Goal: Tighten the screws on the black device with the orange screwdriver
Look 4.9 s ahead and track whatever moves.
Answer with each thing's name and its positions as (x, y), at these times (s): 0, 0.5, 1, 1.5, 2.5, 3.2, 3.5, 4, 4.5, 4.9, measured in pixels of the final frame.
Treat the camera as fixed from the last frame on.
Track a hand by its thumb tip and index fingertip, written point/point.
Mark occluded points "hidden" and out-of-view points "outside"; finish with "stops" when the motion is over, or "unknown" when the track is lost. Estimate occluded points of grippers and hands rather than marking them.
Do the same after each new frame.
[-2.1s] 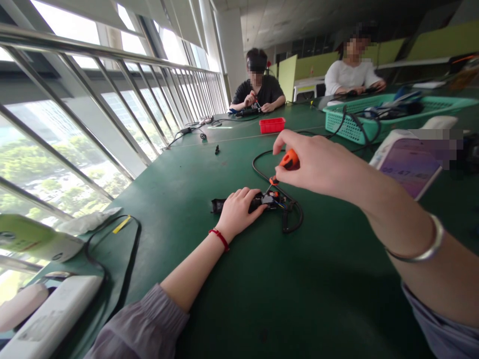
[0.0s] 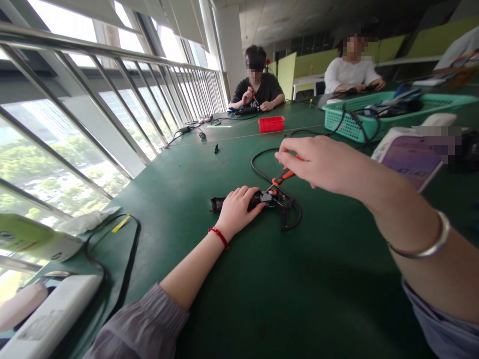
orange and black screwdriver: (285, 174) (285, 174) (284, 173) (282, 175) (284, 173) (285, 173) (282, 171) (281, 172) (279, 167) (277, 166)
right hand: (279, 160)/(283, 163) (279, 158)/(282, 157) (270, 158)/(282, 173) (273, 162)/(277, 166) (279, 165)/(282, 164) (279, 163)/(287, 160) (279, 169)/(277, 153) (278, 174)/(271, 154) (274, 167)/(271, 155) (271, 159)/(273, 154)

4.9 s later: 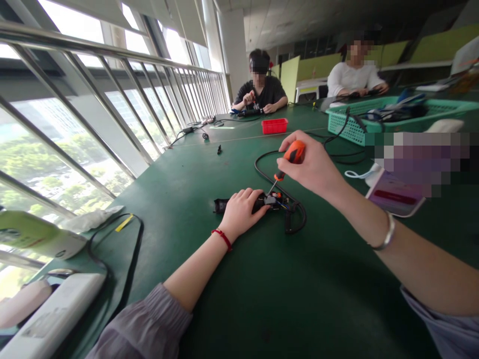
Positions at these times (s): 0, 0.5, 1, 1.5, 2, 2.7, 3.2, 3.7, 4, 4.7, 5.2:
orange and black screwdriver: (285, 168) (282, 165) (285, 170) (302, 204) (301, 213) (301, 219) (300, 218) (301, 218) (300, 220) (300, 221) (298, 224)
black corded device: (256, 202) (256, 202) (256, 202) (255, 202) (241, 204) stops
left hand: (269, 206)/(263, 194) (269, 206)/(264, 194) (269, 206)/(264, 194) (268, 207)/(263, 193) (258, 203)/(254, 189) (263, 203)/(255, 188) stops
right hand: (279, 161)/(281, 156) (275, 164)/(277, 151) (279, 166)/(277, 149) (294, 201)/(297, 189) (306, 217)/(300, 211) (303, 225)/(299, 215) (301, 227)/(302, 210) (301, 226)/(302, 209) (299, 228)/(300, 214) (295, 228)/(294, 218) (294, 231)/(292, 219)

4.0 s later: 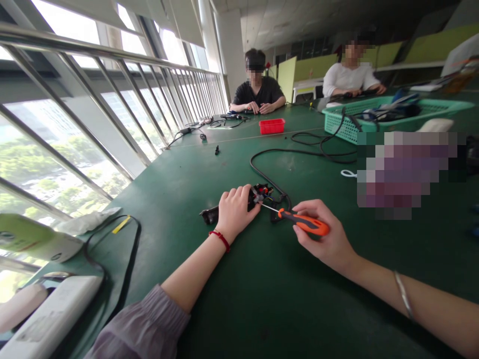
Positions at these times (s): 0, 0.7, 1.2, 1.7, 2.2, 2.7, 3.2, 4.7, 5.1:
right hand: (294, 227)/(295, 213) (290, 227)/(289, 217) (290, 230)/(288, 217) (292, 228)/(291, 214) (293, 228)/(296, 203) (292, 228)/(294, 203) (291, 226)/(293, 209) (293, 226)/(295, 209) (293, 226)/(294, 214)

